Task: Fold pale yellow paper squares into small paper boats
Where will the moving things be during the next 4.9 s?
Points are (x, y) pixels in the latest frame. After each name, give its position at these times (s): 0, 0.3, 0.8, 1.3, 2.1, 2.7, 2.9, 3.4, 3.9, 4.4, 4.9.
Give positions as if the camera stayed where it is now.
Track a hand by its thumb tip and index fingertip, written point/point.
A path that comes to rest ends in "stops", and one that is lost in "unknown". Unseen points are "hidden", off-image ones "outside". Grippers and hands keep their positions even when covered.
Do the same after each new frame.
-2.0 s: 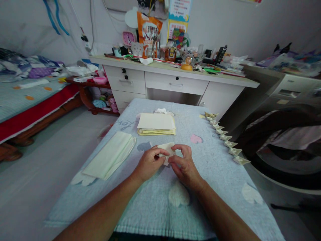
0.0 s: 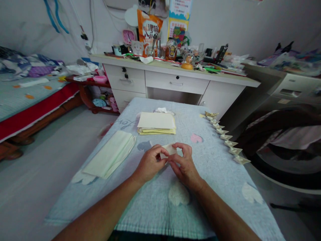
pale yellow folded paper: (169, 150) (170, 151) (168, 151) (168, 154) (167, 165) stops
left hand: (168, 159)/(169, 157) (168, 159)/(170, 152) (167, 155)/(169, 150) (165, 157)/(169, 151) (170, 155)/(170, 157) (170, 154)/(171, 157) (170, 155)/(168, 159) (170, 156)/(171, 153) (168, 156)/(168, 158) stops
right hand: (172, 160)/(167, 160) (173, 158)/(172, 151) (171, 160)/(167, 156) (174, 156)/(171, 155) (170, 162)/(173, 158) (172, 159)/(173, 160) (172, 159)/(173, 160) (172, 162)/(172, 162) stops

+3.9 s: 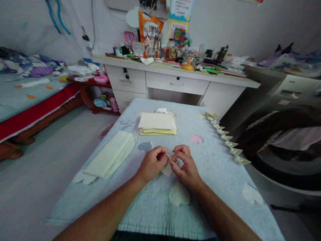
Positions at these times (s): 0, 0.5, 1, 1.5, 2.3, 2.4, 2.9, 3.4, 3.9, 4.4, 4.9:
pale yellow folded paper: (168, 166) (167, 167) (168, 166) (168, 166) (170, 163) (170, 164) (171, 162) (170, 159) (171, 158) (168, 157) (168, 160)
left hand: (169, 157)/(168, 158) (168, 157)/(168, 159) (170, 156)/(168, 159) (167, 154)/(170, 155) (170, 158)/(167, 162) (170, 158)/(167, 162) (169, 158)/(169, 160) (166, 157)/(166, 159) (169, 159)/(171, 159) (160, 157)/(163, 159) (161, 161)/(166, 162)
right hand: (172, 162)/(172, 163) (171, 163)/(172, 162) (170, 159)/(171, 164) (170, 160)/(172, 165) (174, 155)/(174, 159) (174, 156)/(174, 157) (175, 153)/(175, 157) (175, 154)/(175, 157) (173, 158)/(171, 159) (173, 163)/(167, 164) (166, 177)/(167, 178)

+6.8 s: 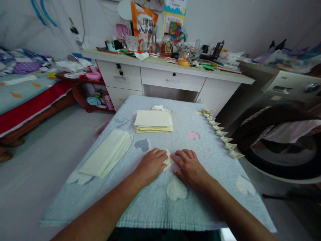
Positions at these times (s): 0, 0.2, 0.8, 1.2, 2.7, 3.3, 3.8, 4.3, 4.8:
left hand: (165, 166)/(168, 161) (165, 166)/(169, 161) (164, 164)/(162, 153) (160, 160)/(158, 158) (163, 162)/(164, 161) (164, 163)/(167, 162) (165, 161)/(165, 163) (164, 160)/(162, 162) (163, 157)/(160, 161)
right hand: (174, 170)/(170, 157) (175, 175)/(172, 159) (169, 166)/(162, 156) (164, 165)/(159, 155) (172, 162)/(169, 163) (174, 162)/(171, 163) (169, 161)/(166, 162) (168, 160)/(167, 162) (173, 156)/(173, 159)

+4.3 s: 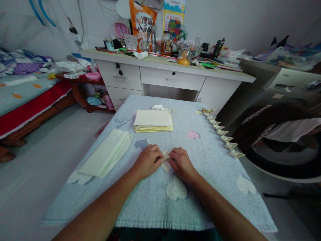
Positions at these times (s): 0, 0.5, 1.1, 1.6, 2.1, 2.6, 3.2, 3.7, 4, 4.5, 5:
left hand: (164, 159)/(162, 161) (163, 157)/(160, 160) (162, 156)/(158, 159) (162, 155)/(158, 159) (162, 155)/(158, 158) (162, 155)/(162, 153) (165, 156)/(170, 154) (164, 157)/(170, 154) (164, 157)/(169, 153) (164, 156)/(164, 150) (156, 157)/(155, 155)
right hand: (168, 160)/(167, 162) (173, 156)/(173, 159) (173, 156)/(175, 160) (172, 155)/(175, 159) (172, 155)/(175, 158) (172, 155)/(175, 158) (173, 155)/(175, 157) (171, 156)/(177, 145) (179, 157)/(183, 143) (171, 161)/(164, 157) (170, 163)/(163, 158)

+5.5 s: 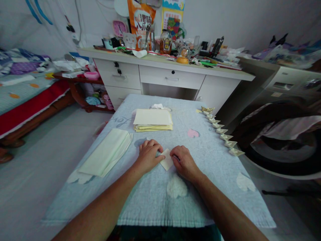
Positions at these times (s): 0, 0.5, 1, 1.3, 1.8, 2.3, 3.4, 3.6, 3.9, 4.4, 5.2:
pale yellow folded paper: (167, 159) (168, 160) (170, 148) (173, 152) (169, 155) stops
left hand: (163, 157)/(162, 152) (167, 156)/(170, 152) (168, 150)/(165, 149) (169, 154)/(167, 152) (163, 157)/(167, 157) (161, 159)/(162, 160) (161, 154)/(159, 157) (161, 154)/(158, 158) (160, 153)/(159, 157) (160, 153)/(159, 156) (166, 154)/(171, 152)
right hand: (173, 157)/(169, 156) (171, 157)/(171, 156) (172, 154)/(174, 148) (174, 154)/(174, 156) (174, 158)/(170, 156) (176, 159)/(171, 156) (173, 153)/(175, 155) stops

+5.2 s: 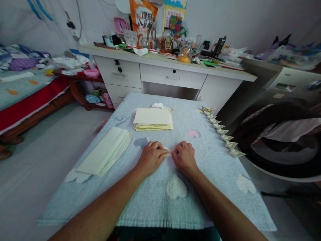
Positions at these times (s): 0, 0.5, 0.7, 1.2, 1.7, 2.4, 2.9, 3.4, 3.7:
left hand: (165, 154)/(171, 152) (166, 155)/(170, 152) (167, 155)/(170, 152) (166, 156)/(170, 152) (167, 156)/(169, 152) (155, 154)/(160, 146) (160, 158)/(159, 155) (161, 157)/(160, 150) (165, 153)/(159, 146)
right hand: (172, 152)/(175, 154) (177, 151)/(178, 152) (175, 151)/(178, 149) (174, 152)/(178, 144) (173, 156)/(168, 154) (170, 157)/(167, 155) (169, 156)/(167, 156) (169, 154)/(167, 155) (171, 152)/(168, 153)

